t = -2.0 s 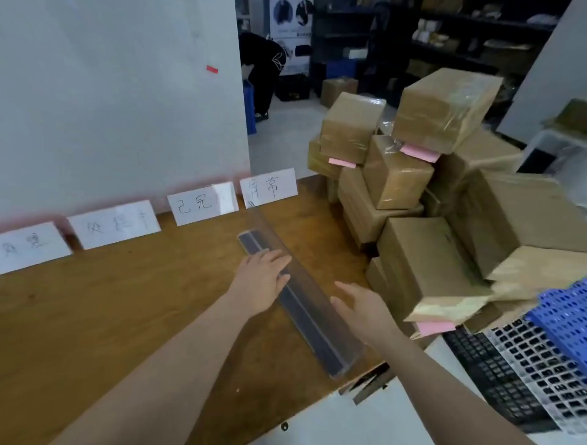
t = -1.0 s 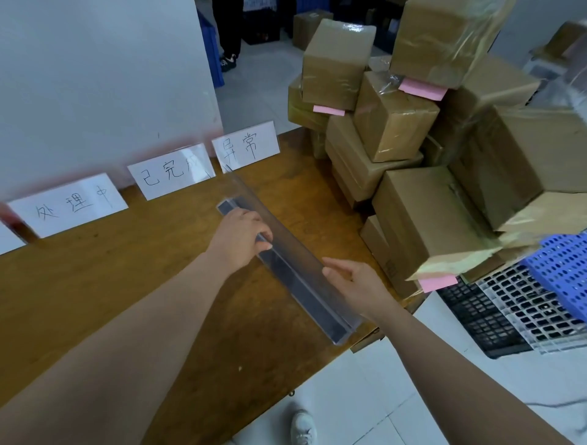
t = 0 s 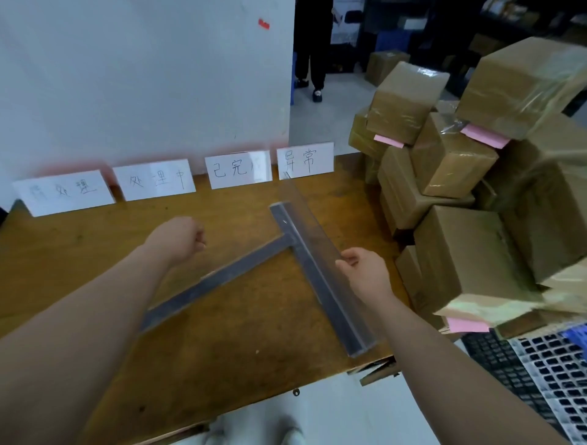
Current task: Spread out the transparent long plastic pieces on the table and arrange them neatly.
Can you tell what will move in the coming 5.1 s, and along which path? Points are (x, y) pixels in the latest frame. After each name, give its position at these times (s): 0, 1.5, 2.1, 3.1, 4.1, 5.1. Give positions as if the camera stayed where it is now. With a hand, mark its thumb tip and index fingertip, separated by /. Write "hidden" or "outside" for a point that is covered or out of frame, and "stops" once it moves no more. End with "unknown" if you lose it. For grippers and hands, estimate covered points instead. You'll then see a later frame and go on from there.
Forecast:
transparent long plastic divider with dark strip: (213, 271) (89, 330) outside outside outside outside
transparent long plastic divider with dark strip: (323, 273) (208, 274) (105, 296) (96, 293) (92, 287) (93, 285)
left hand: (201, 244)/(200, 244) (60, 299)/(60, 302) outside outside outside outside
right hand: (338, 260)/(342, 253) (214, 251)/(213, 251) (104, 275)/(104, 276) (90, 280)/(103, 269) (83, 274)/(97, 263) (73, 273)/(95, 258)

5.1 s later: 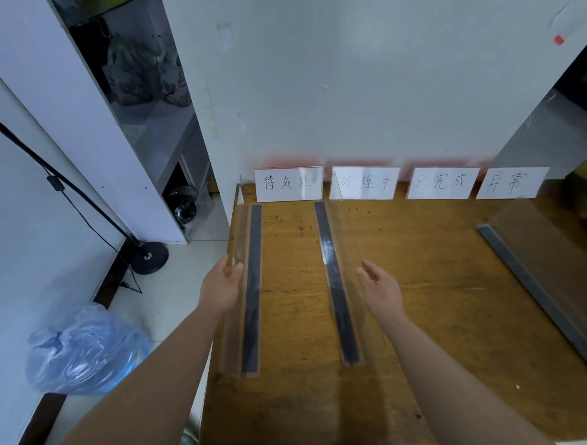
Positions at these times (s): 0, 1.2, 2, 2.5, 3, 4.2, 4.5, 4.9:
transparent long plastic divider with dark strip: (342, 280) (339, 266) stops
transparent long plastic divider with dark strip: (541, 280) (541, 280) (541, 280) (541, 280) (541, 280) (549, 324) (540, 322) (500, 301)
left hand: (238, 261)/(234, 255) (264, 246)/(235, 217) (539, 285)/(516, 245) outside outside outside outside (488, 276)/(470, 256)
right hand: (359, 269)/(365, 258) (363, 264)/(380, 245) outside outside outside outside outside outside/(566, 310)

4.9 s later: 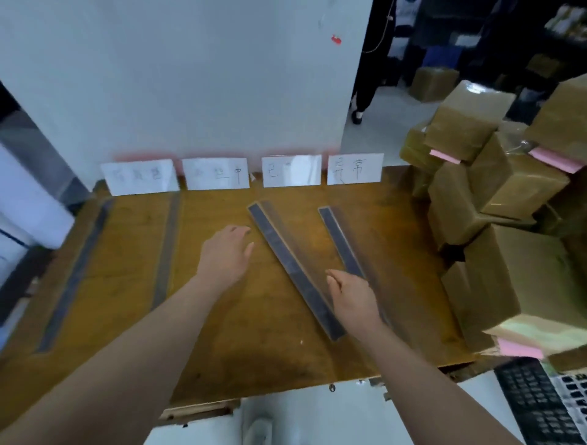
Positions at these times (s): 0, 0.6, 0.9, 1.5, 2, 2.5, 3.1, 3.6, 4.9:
transparent long plastic divider with dark strip: (297, 268) (263, 260) (251, 259) (246, 258) (244, 258) (249, 248) stops
transparent long plastic divider with dark strip: (353, 252) (353, 252) (353, 252) (353, 252) (353, 252) (353, 252) (353, 252) (353, 252) (396, 275)
left hand: (251, 242)/(246, 227) (174, 263)/(159, 238) (166, 267)/(154, 244) (156, 266)/(152, 249) (153, 266)/(147, 245) (163, 268)/(148, 250) (164, 264)/(145, 242) (189, 239)/(171, 214) (355, 261)/(338, 242)
right hand: (331, 274)/(328, 269) (276, 268)/(275, 275) (261, 271)/(254, 283) (254, 270)/(247, 288) (254, 270)/(247, 284) (253, 273)/(263, 265) (249, 269)/(268, 256) (265, 254)/(283, 240) (424, 283)/(424, 288)

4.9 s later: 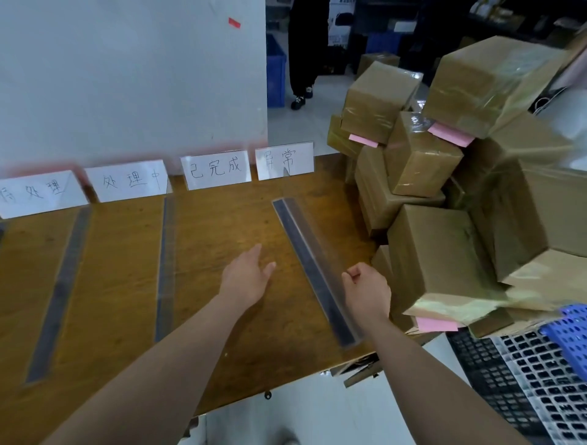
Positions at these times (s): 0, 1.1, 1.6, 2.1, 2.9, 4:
transparent long plastic divider with dark strip: (318, 269) (278, 259) (269, 251) stops
left hand: (272, 260)/(257, 241) (179, 261)/(160, 239) (174, 259)/(160, 242) (170, 256)/(156, 243) (175, 253)/(153, 238) (340, 269)/(328, 251)
right hand: (345, 273)/(344, 278) (298, 256)/(299, 251) (287, 249)/(292, 244) (283, 249)/(289, 243) (283, 247)/(293, 239) (368, 296)/(369, 291)

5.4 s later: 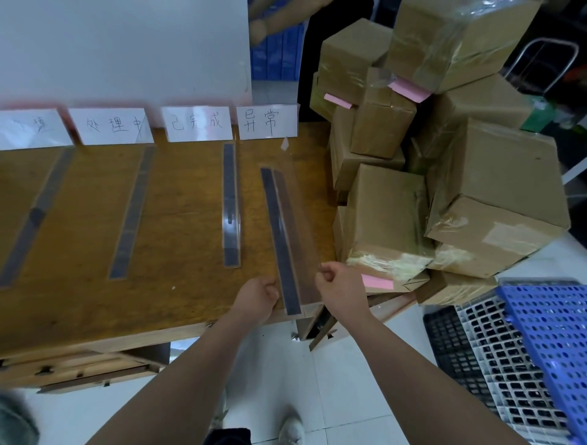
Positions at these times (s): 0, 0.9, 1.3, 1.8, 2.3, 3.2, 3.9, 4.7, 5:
transparent long plastic divider with dark strip: (232, 204) (232, 201) (233, 200) (233, 200) (234, 200) (258, 199) (227, 198) (230, 194) (231, 193)
transparent long plastic divider with dark strip: (288, 239) (295, 230) (302, 218) (309, 208) (309, 203) (308, 200) (308, 199) (311, 197) (311, 196)
left hand: (267, 290)/(277, 299) (232, 213)/(233, 204) (233, 191)/(229, 180) (248, 190)/(235, 177) (248, 188)/(238, 175) (274, 207)/(251, 204) (252, 193)/(234, 200) (247, 183)/(239, 193) (251, 185)/(239, 191)
right hand: (318, 272)/(314, 267) (319, 236)/(318, 231) (319, 219)/(315, 219) (324, 207)/(322, 204) (327, 194)/(324, 189) (327, 193)/(326, 187) (327, 193)/(327, 189) (335, 192)/(333, 187) (331, 191)/(332, 186)

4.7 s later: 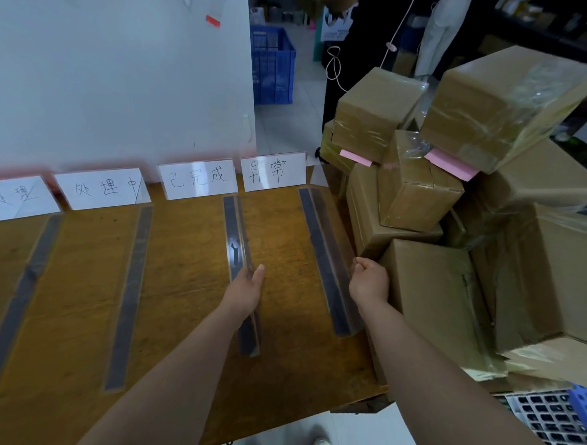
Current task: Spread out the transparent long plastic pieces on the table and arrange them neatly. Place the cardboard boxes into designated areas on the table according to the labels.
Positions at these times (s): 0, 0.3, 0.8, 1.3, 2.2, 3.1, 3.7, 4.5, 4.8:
transparent long plastic divider with dark strip: (241, 271) (243, 271) (240, 271) (241, 272) (241, 272) (236, 313) stops
taped cardboard box with pink label: (503, 107) (503, 107) (503, 107) (503, 107) (503, 107) (503, 107) (493, 111) (456, 122) (450, 87)
left hand: (262, 261)/(251, 266) (267, 264)/(250, 265) (264, 265)/(246, 264) (264, 265)/(247, 262) (265, 263)/(245, 259) (267, 214)/(244, 196) (437, 129)/(390, 91) (545, 57)/(430, 102) (501, 30)/(443, 35)
right hand: (361, 264)/(357, 255) (357, 263)/(356, 254) (362, 262)/(359, 253) (359, 261)/(358, 252) (356, 257)/(362, 244) (349, 217)/(357, 199) (559, 121)/(554, 112) (585, 66)/(580, 70) outside/(583, 60)

